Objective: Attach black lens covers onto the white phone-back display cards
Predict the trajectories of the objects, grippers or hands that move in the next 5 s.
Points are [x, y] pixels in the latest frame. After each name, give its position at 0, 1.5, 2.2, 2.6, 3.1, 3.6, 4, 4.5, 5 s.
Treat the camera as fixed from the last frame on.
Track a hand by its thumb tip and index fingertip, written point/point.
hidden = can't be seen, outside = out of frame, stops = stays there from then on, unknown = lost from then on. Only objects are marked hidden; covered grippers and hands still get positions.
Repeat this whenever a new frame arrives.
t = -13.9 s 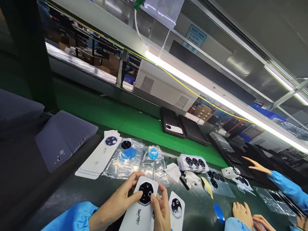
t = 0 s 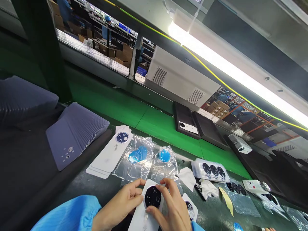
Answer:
white phone-back card: [146, 212] [145, 215] [144, 216] [137, 217] [135, 218] [135, 219] [135, 216] stops
black round lens cover: [153, 197] [152, 198] [151, 198] [146, 199] [145, 200] [146, 201] [145, 198] stops
left hand: [152, 196]/[154, 189] [150, 197]/[154, 186] [150, 195]/[154, 184] [147, 190]/[148, 182] [148, 189]/[150, 184] [149, 192]/[151, 186] [147, 189]/[148, 189] [147, 183]/[145, 188] [144, 183]/[146, 186]
right hand: [147, 206]/[155, 186] [147, 212]/[152, 186] [145, 209]/[151, 186] [136, 209]/[149, 186] [149, 205]/[149, 190] [147, 206]/[148, 192] [157, 197]/[152, 188] [154, 198]/[150, 192] [154, 196]/[151, 189]

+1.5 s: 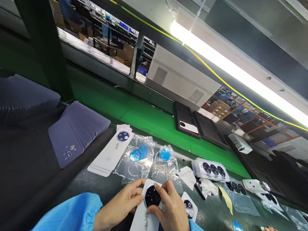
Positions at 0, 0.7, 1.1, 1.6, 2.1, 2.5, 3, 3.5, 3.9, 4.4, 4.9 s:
white phone-back card: [146, 212] [145, 213] [138, 215] [137, 215] [136, 216] [137, 214] [136, 213] [136, 213] [137, 212] [136, 213] [135, 215]
black round lens cover: [153, 196] [152, 196] [147, 197] [146, 198] [147, 199] [146, 197] stops
left hand: [151, 195]/[155, 184] [151, 193]/[154, 182] [148, 188]/[149, 180] [149, 187]/[151, 182] [150, 190]/[152, 185] [148, 187]/[148, 187] [148, 182]/[146, 186] [145, 181]/[146, 184] [147, 181]/[147, 184] [153, 196]/[150, 185] [153, 199]/[148, 186]
right hand: [148, 210]/[153, 184] [146, 207]/[152, 184] [137, 207]/[149, 184] [150, 203]/[150, 188] [148, 204]/[149, 190] [157, 195]/[152, 186] [155, 196]/[151, 190] [155, 194]/[152, 187] [156, 193]/[153, 186] [157, 195]/[155, 187] [158, 194]/[153, 189]

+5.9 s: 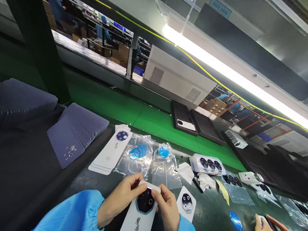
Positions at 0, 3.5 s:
white phone-back card: [186, 207] [178, 220]
left hand: [151, 181]/[140, 188] outside/[149, 214]
right hand: [154, 187]/[156, 200] [184, 219]/[186, 193]

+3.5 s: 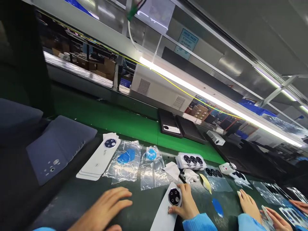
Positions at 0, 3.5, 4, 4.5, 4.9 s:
white phone-back card: [166, 210] hidden hidden [121, 202] [116, 203]
clear bag of black lens covers: [192, 160] [188, 160] [184, 160] [179, 160] [150, 168]
right hand: [172, 211]/[172, 186] [190, 158]/[190, 158] unknown

